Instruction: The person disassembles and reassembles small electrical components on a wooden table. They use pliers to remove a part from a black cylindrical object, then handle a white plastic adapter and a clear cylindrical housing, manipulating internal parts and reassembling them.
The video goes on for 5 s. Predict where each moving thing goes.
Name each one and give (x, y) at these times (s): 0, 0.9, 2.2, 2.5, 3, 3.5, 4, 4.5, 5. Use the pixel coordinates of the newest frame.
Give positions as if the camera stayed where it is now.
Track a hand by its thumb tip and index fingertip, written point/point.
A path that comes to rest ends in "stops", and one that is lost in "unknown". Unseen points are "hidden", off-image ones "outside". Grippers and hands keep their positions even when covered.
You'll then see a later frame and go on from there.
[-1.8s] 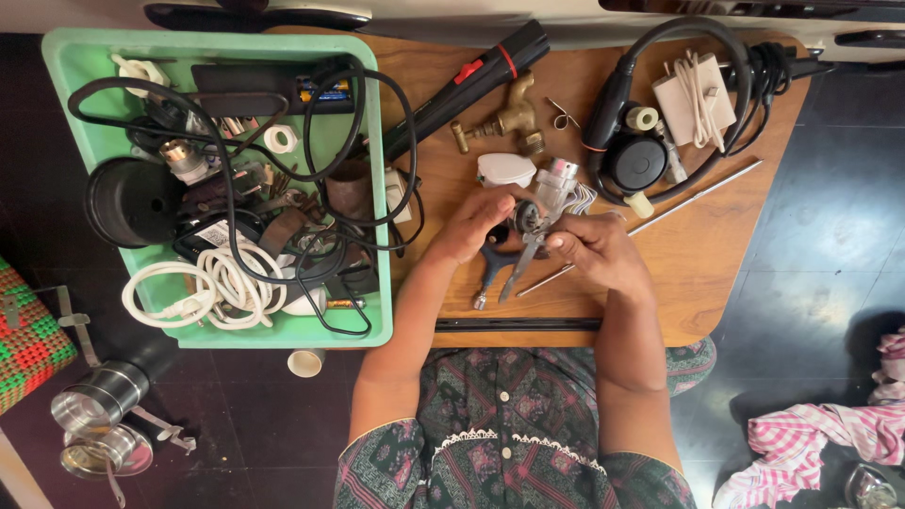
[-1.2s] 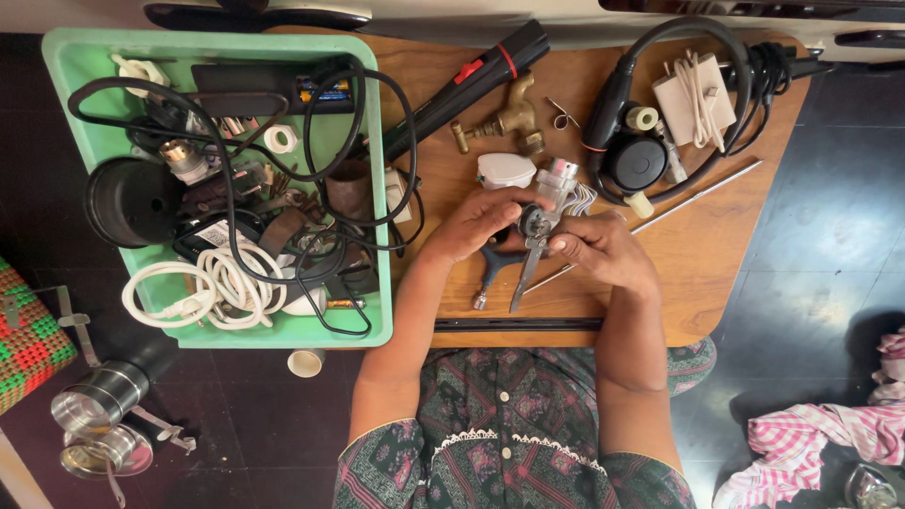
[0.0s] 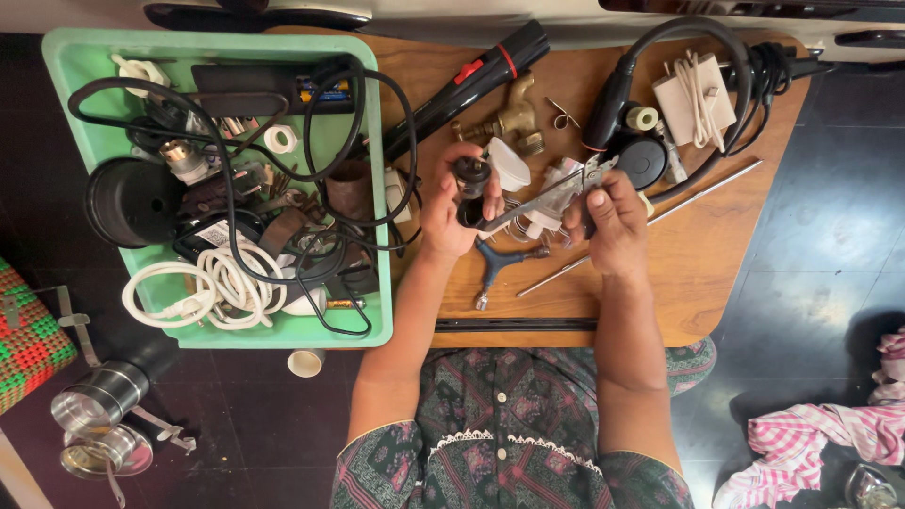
metal pliers with dark handles: (577, 187) (577, 172) (589, 169) stops
black bulb holder base: (471, 173) (457, 179) (513, 196) (525, 200) (529, 211) (532, 198) stops
dark cylindrical housing sleeve: (471, 212) (477, 213) (546, 212) (553, 205) (561, 215) (560, 201) stops
left hand: (446, 181)/(473, 154) (424, 185)/(463, 162) (509, 219)/(503, 170) (524, 219)/(523, 182) (536, 239)/(540, 194) (528, 215)/(537, 175) (534, 217)/(540, 174) stops
right hand: (598, 190)/(587, 186) (599, 181)/(611, 166) (538, 232)/(560, 207) (545, 222)/(563, 202) (571, 222)/(563, 197) (564, 217)/(570, 188) (554, 218)/(571, 188) (557, 215)/(565, 201) (556, 215)/(569, 186)

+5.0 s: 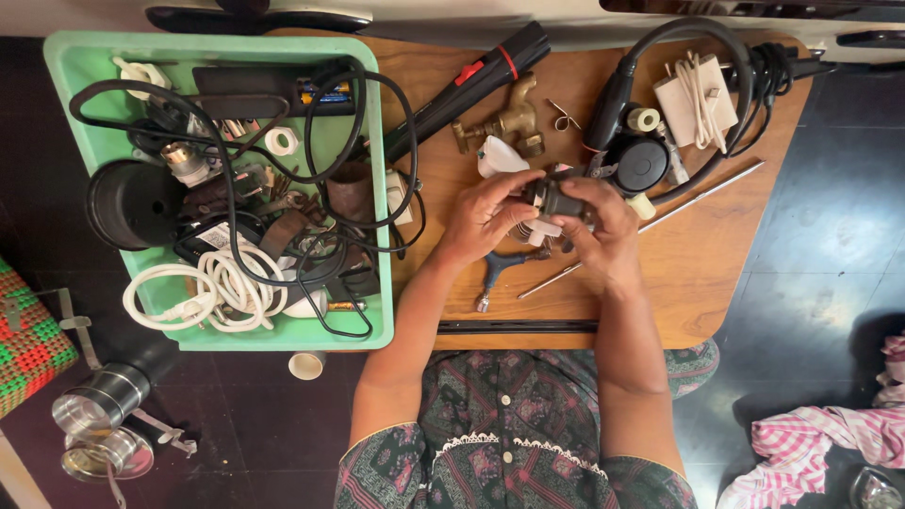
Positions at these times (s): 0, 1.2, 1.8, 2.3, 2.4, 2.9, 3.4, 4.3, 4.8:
right hand: (556, 215)/(569, 186) (558, 218)/(568, 183) (555, 214)/(565, 193) (562, 218)/(577, 185) (556, 220)/(574, 185) (550, 213)/(567, 178) (560, 212)/(565, 189) (559, 223)/(580, 178) (576, 206)/(575, 187)

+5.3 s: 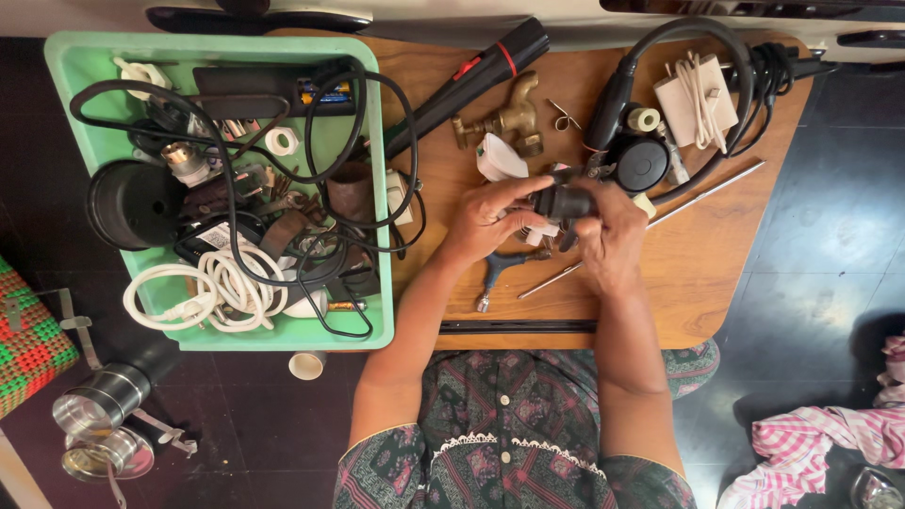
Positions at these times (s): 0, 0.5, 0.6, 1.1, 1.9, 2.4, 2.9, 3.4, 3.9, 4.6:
right hand: (570, 213)/(582, 184) (568, 213)/(577, 187) (573, 208)/(579, 190) (574, 216)/(590, 179) (568, 214)/(584, 187) (572, 213)/(590, 201) (556, 213)/(581, 179) (576, 212)/(577, 195) (564, 211)/(578, 182) (577, 217)/(590, 179)

